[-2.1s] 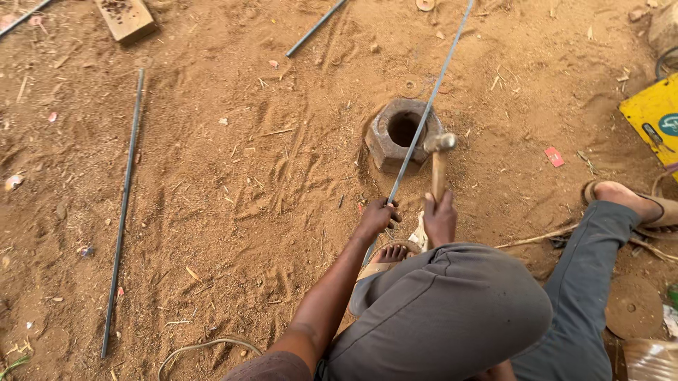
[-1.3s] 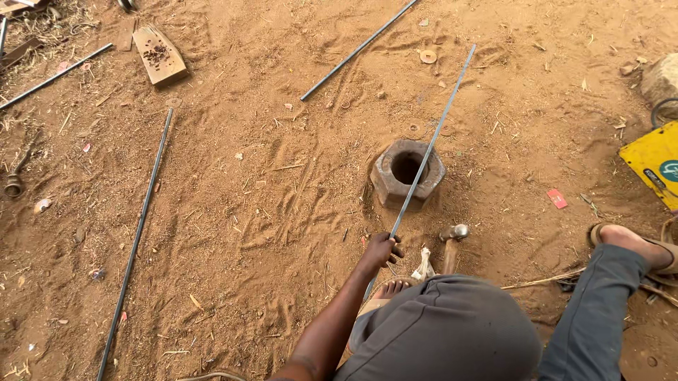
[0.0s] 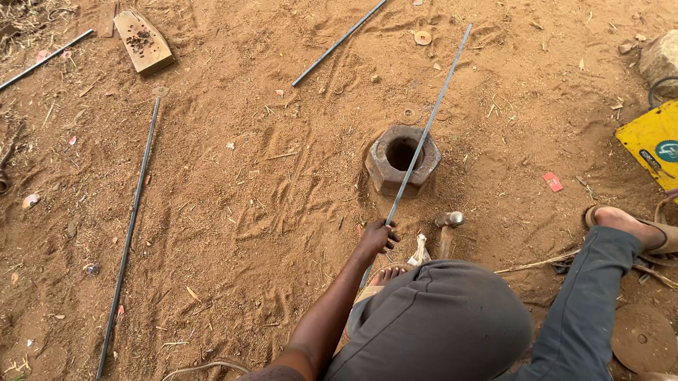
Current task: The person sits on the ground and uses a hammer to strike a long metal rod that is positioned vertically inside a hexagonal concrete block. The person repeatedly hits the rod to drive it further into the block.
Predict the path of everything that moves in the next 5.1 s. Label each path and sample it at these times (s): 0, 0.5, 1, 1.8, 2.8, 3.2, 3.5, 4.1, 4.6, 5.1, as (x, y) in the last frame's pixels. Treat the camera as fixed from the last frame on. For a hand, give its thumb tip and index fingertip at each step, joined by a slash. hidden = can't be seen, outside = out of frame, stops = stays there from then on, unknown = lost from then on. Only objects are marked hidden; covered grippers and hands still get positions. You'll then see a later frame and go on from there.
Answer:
hammer with wooden handle: (446, 237) (446, 239) (447, 241) (447, 245) (450, 243) (450, 204) (439, 158) (425, 155) stops
long thin metal rod: (416, 155) (416, 166) (433, 152) (446, 124) (405, 173) (401, 170) (393, 184) (387, 196) (384, 207) (374, 230)
left hand: (388, 229)/(394, 227) (396, 221)/(403, 227) (424, 161)/(440, 175) (438, 126)/(453, 139) (395, 220)/(395, 227) (377, 240)/(376, 247) (362, 279)/(359, 288) (352, 299)/(350, 311) (334, 327)/(332, 334) (315, 371)/outside
right hand: (623, 202)/(629, 210) (621, 205)/(626, 212) (616, 205)/(622, 212) (634, 216)/(638, 223) (596, 206)/(600, 211) (455, 224)/(458, 222) (435, 184)/(448, 168) (424, 178)/(437, 163) (425, 174)/(433, 156) (426, 174)/(442, 157)

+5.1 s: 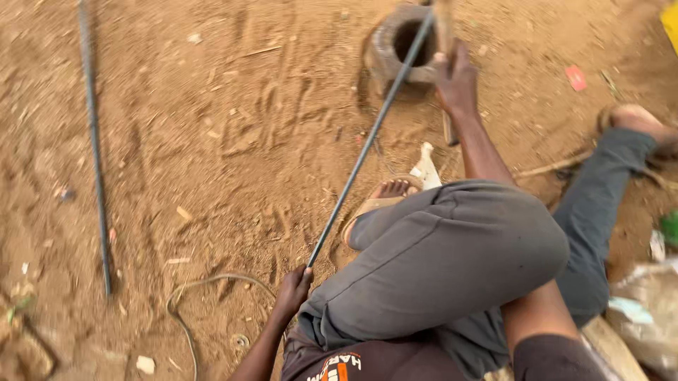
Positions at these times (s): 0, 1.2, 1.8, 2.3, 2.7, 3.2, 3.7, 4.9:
hammer with wooden handle: (445, 37) (455, 169) (438, 205) (441, 196) (438, 190) (432, 173) (435, 164) (451, 132)
long thin metal rod: (373, 132) (103, 76) stops
left hand: (310, 269)/(308, 283) (256, 86)/(251, 77) (288, 11)/(278, 1) (290, 2)/outside outside (319, 10)/(309, 5) (367, 33)/(365, 38) outside
right hand: (441, 61)/(464, 37) (631, 118)/(651, 123) (642, 117)/(658, 125) (645, 111)/(661, 119) (634, 108)/(650, 116) (453, 181)/(464, 179) (426, 191)/(433, 190) (441, 156)/(441, 164)

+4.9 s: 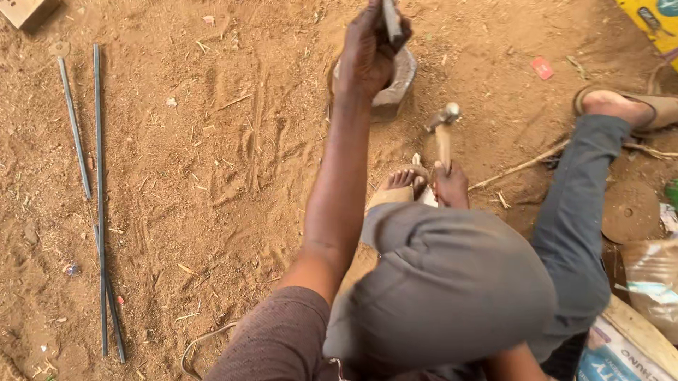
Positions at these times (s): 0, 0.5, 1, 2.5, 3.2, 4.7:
hammer with wooden handle: (443, 140) (440, 141) (440, 141) (391, 70) (412, 66) (404, 73)
long thin metal rod: (389, 13) (388, 19) (388, 26) (372, 76) (363, 116) (352, 158)
right hand: (438, 165)/(440, 172) (436, 168)/(444, 167) (435, 171)/(442, 172) (389, 85)/(397, 83) (405, 73)/(411, 60) (402, 84)/(406, 83)

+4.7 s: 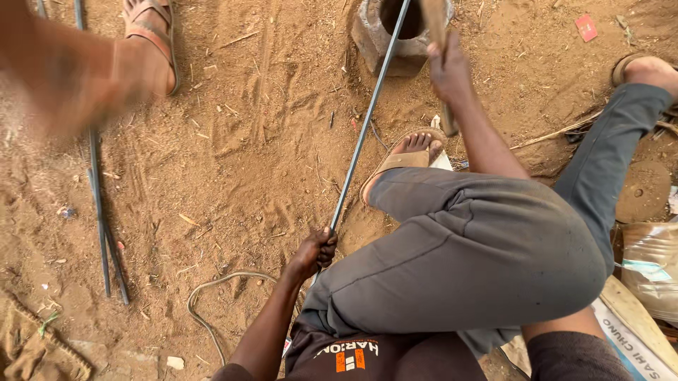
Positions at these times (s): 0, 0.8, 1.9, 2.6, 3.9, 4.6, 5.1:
hammer with wooden handle: (436, 32) (457, 26) (460, 39) (452, 38) (439, 23) (446, 56) (450, 60)
long thin metal rod: (366, 125) (368, 132) (359, 143) (359, 144) (354, 140) (362, 116) (410, 35)
left hand: (328, 228)/(329, 243) (308, 283)/(310, 285) (299, 297)/(304, 302) (304, 292)/(307, 291) (297, 291)/(302, 297) (317, 225)/(323, 233) (391, 93)/(400, 102)
right hand: (434, 46)/(437, 44) (451, 14)/(451, 18) (459, 2)/(453, 14) (442, 12)/outside (432, 5)/outside (441, 87)/(450, 81) (443, 88)/(455, 85)

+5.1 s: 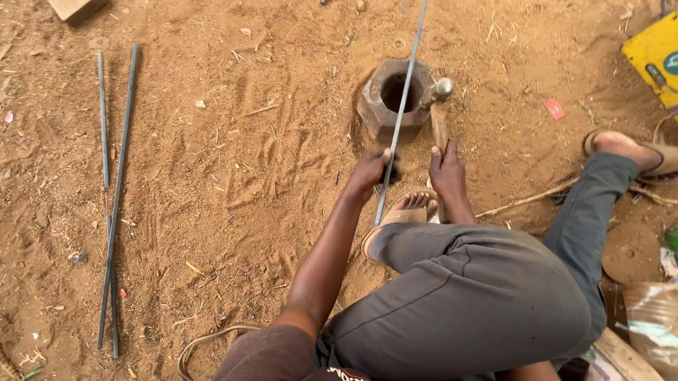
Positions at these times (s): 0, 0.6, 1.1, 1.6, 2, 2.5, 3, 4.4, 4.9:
hammer with wooden handle: (439, 125) (440, 134) (439, 130) (437, 124) (437, 129) (440, 122) (428, 108) (439, 123) (442, 131)
long thin metal rod: (403, 106) (446, 72) (448, 62) (408, 110) (400, 103) (388, 125) (385, 139) (408, 112) (438, 89)
left hand: (388, 152)/(397, 160) (440, 50)/(456, 64) (438, 37)/(462, 51) (404, 124)/(412, 137) (387, 144)/(384, 147) (376, 160)/(374, 169) (368, 183)/(364, 199) (398, 114)/(418, 124) (428, 65)/(442, 69)
right hand: (434, 148)/(445, 146) (434, 149)/(442, 145) (432, 150)/(444, 140) (433, 149)/(443, 143) (431, 150)/(442, 144) (436, 145)/(437, 146) (429, 115)/(433, 107) (434, 144)/(441, 142) (431, 149)/(441, 144)

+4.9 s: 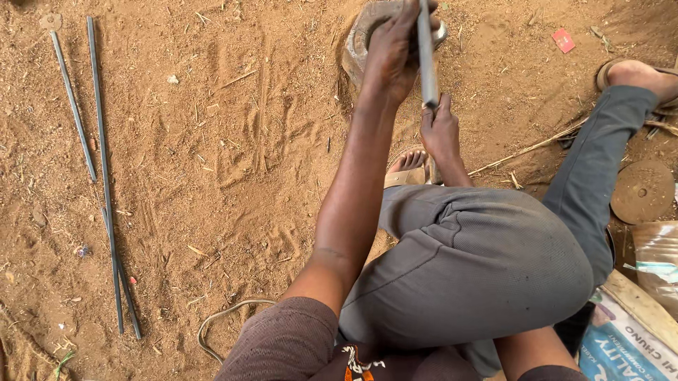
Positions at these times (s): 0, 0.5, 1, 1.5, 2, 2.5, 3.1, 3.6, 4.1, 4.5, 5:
hammer with wooden handle: (436, 85) (430, 79) (437, 69) (411, 48) (412, 39) (409, 29) (426, 40) (429, 71) (431, 77) (433, 86) (431, 93)
long thin metal rod: (425, 37) (405, 69) (369, 106) (360, 130) (349, 151) (346, 159) (342, 176) (367, 100) (415, 52) (427, 24) (428, 31)
left hand: (411, 8)/(429, 12) (402, 55)/(411, 68) (353, 168)/(359, 178) (340, 204)/(343, 216) (327, 231)/(332, 242) (315, 273)/(320, 281) (311, 279)/(319, 286) (354, 160)/(363, 163) (406, 34)/(428, 41) outside/(428, 7) outside/(426, 6)
right hand: (425, 107)/(436, 100) (425, 105)/(435, 100) (431, 99)/(433, 95) (407, 59)/(410, 55) (409, 57)/(414, 52) (408, 45)/(423, 23) (423, 69)/(426, 68) (428, 99)/(435, 96) (423, 100)/(434, 99) stops

